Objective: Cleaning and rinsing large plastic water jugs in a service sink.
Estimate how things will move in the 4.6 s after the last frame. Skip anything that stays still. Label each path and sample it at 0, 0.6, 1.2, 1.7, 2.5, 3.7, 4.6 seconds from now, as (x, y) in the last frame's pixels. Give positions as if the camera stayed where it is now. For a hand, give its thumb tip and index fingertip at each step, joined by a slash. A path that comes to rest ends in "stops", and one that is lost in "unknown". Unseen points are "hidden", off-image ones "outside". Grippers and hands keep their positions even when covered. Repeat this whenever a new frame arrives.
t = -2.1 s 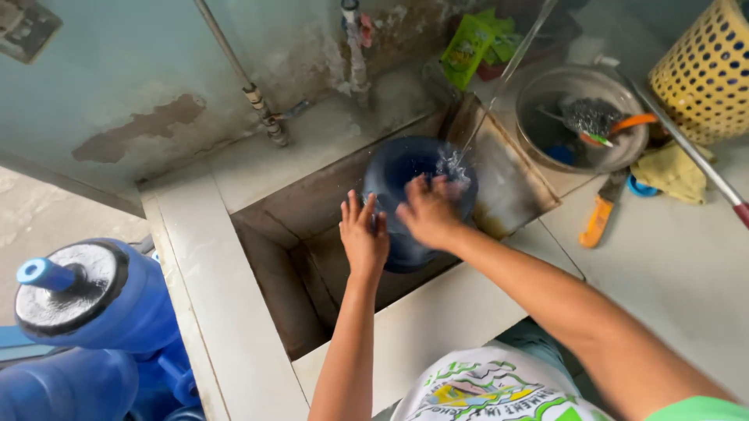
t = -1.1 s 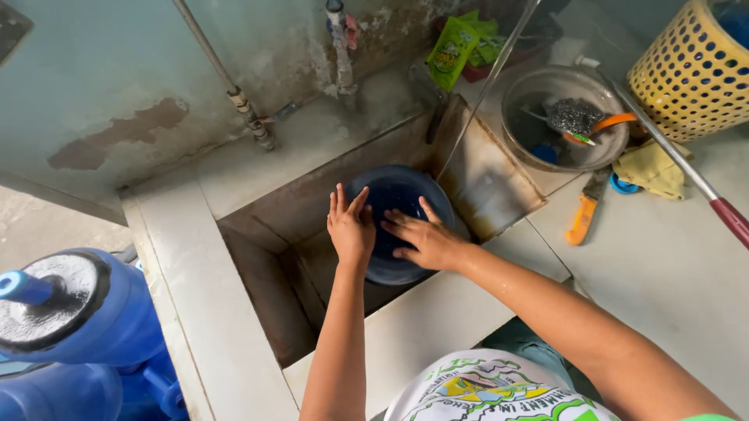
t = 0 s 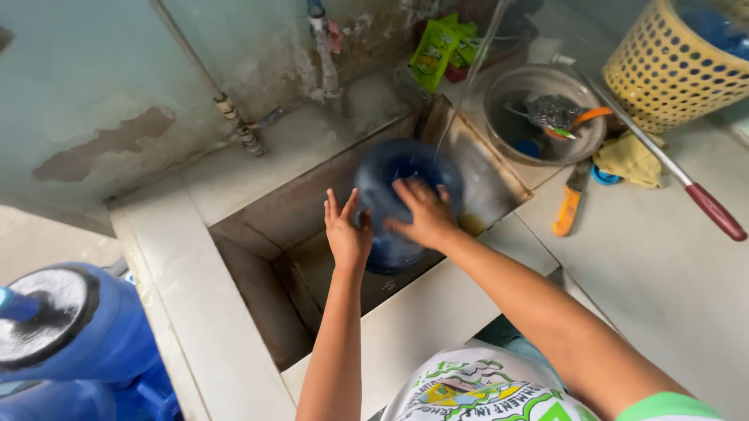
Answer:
large blue water jug with black top: (407, 203) (398, 209) (389, 211) (388, 219) (343, 195) (336, 237) (350, 245)
left hand: (365, 211)/(355, 191) (363, 205)/(350, 178) (352, 205)/(338, 180) (326, 225)/(323, 211) (231, 238)/(260, 212) (173, 284)/(214, 241) (188, 290)/(231, 240)
right hand: (386, 235)/(394, 187) (387, 254)/(383, 211) (378, 256)/(373, 213) (414, 206)/(438, 177) (462, 152)/(390, 134) (486, 141)/(404, 122) (488, 132)/(413, 131)

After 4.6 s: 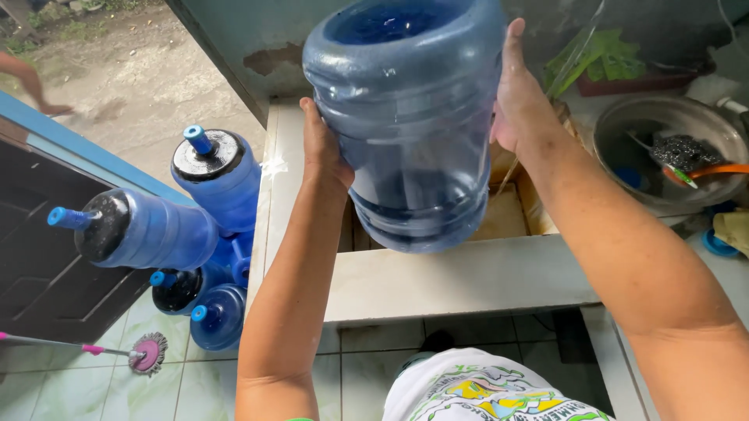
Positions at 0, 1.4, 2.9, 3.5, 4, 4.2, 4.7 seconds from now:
large blue water jug with black top: (407, 117) (423, 79) (685, 201) outside outside outside outside
left hand: (299, 97)/(334, 96) (286, 111)/(326, 95) (617, 336)/(577, 224) outside outside outside outside
right hand: (526, 21)/(491, 51) (592, 52)/(514, 38) outside outside outside outside outside

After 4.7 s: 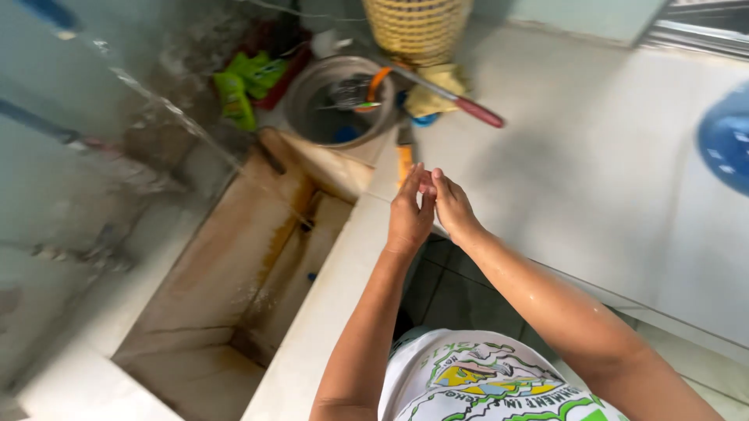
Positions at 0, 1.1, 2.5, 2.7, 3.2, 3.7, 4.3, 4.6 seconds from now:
blue jug cap: (345, 134) (286, 130) (276, 149) (284, 144) (319, 121) (281, 191) (228, 213) (231, 208)
white and green toothbrush: (365, 105) (305, 94) (265, 142) (287, 106) (246, 97) stops
orange scrub brush: (378, 81) (378, 81) (378, 81) (378, 81) (360, 120) (341, 117) (248, 186) (214, 187)
long metal bottle brush with maroon handle: (424, 83) (424, 83) (424, 83) (424, 83) (424, 83) (390, 94) (333, 106) (333, 106)
left hand: (435, 189)/(422, 164) (285, 121)/(293, 118) (251, 150)/(273, 131) (257, 137)/(280, 128) (324, 119)/(318, 109) (259, 177)/(272, 181) (201, 201)/(221, 205) (206, 199)/(224, 199)
right hand: (442, 171)/(423, 172) (320, 117)/(312, 107) (302, 151)/(309, 157) (326, 125)/(330, 131) (363, 106)/(362, 96) (349, 120)/(353, 117) (249, 192)/(248, 184) (227, 186)/(224, 176)

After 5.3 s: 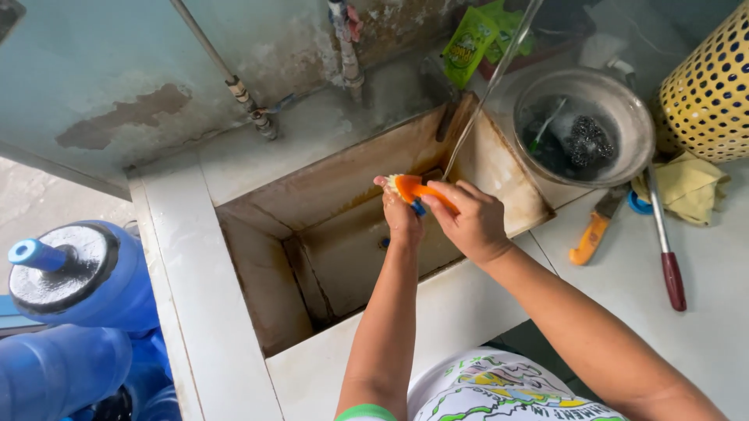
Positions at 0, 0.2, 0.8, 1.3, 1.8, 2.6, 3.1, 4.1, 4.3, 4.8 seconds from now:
blue jug cap: (415, 206) (399, 192) (425, 182) (425, 200) (429, 203) (426, 184) (426, 175) (411, 194) (419, 186) (440, 167)
orange scrub brush: (427, 193) (460, 221) (429, 197) (437, 193) (440, 190) (447, 193) (447, 199) (454, 209) (451, 200) (465, 186)
left hand: (374, 178)/(406, 180) (367, 166)/(393, 186) (397, 168)/(411, 165) (395, 178)/(429, 171) (412, 168)/(438, 173) (416, 160)/(432, 166) (408, 157)/(429, 163) (378, 161)/(407, 177) (385, 158)/(413, 173) (428, 149)/(440, 154)
right hand: (435, 202)/(438, 188) (454, 221)/(456, 207) (442, 204)/(447, 190) (443, 205)/(446, 189) (449, 211)/(443, 196) (447, 203)/(448, 187) (454, 207)/(454, 200) (458, 217)/(461, 202) (459, 203)/(461, 190) (477, 189)/(478, 182)

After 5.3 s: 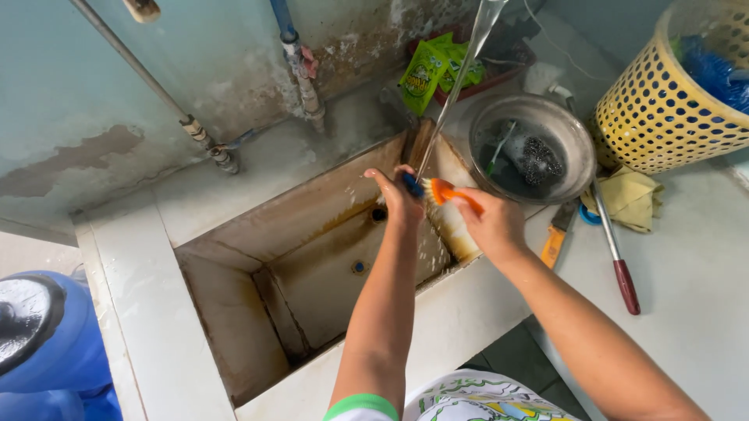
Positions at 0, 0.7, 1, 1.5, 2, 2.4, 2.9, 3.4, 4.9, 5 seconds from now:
blue jug cap: (412, 185) (409, 195) (407, 199) (401, 205) (396, 212) (398, 203) (409, 190) stops
orange scrub brush: (454, 195) (411, 198) (412, 187) (395, 207) (403, 207) (419, 182) (461, 183) (550, 185) stops
left hand: (368, 173)/(409, 171) (366, 202)/(406, 182) (360, 205)/(403, 179) (340, 210)/(383, 193) (345, 203)/(383, 193) (358, 186)/(392, 165) (378, 180)/(400, 175) (377, 175)/(420, 174) (413, 198)/(417, 204) (407, 197)/(408, 203)
right hand: (451, 199)/(455, 190) (416, 208)/(415, 192) (416, 199)/(418, 184) (402, 214)/(401, 202) (406, 213)/(406, 199) (416, 194)/(419, 184) (465, 189)/(467, 175) (407, 185)/(407, 179) (419, 197)/(406, 182) (416, 196)/(407, 182)

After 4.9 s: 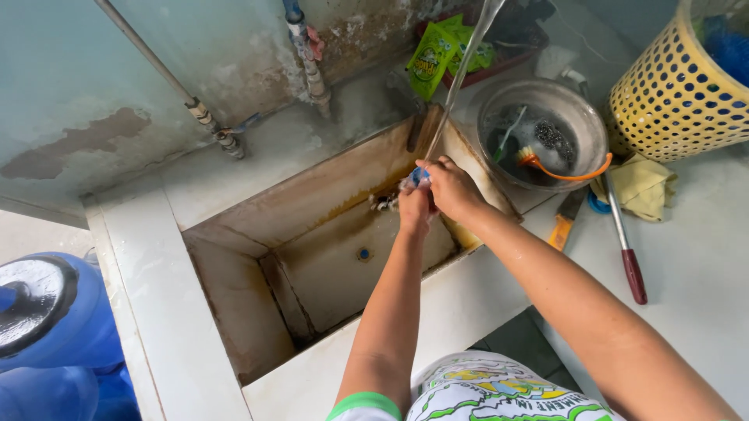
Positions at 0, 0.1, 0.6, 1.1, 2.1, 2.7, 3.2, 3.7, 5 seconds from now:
blue jug cap: (419, 177) (423, 176) (417, 177) (452, 190) outside outside outside hidden hidden
left hand: (427, 183)/(431, 188) (420, 181)/(421, 187) (415, 185)/(406, 178) (442, 197)/(446, 181) outside outside outside unknown
right hand: (434, 179)/(421, 164) (431, 179)/(422, 164) (423, 181)/(418, 172) (465, 197)/(454, 184) outside outside outside unknown

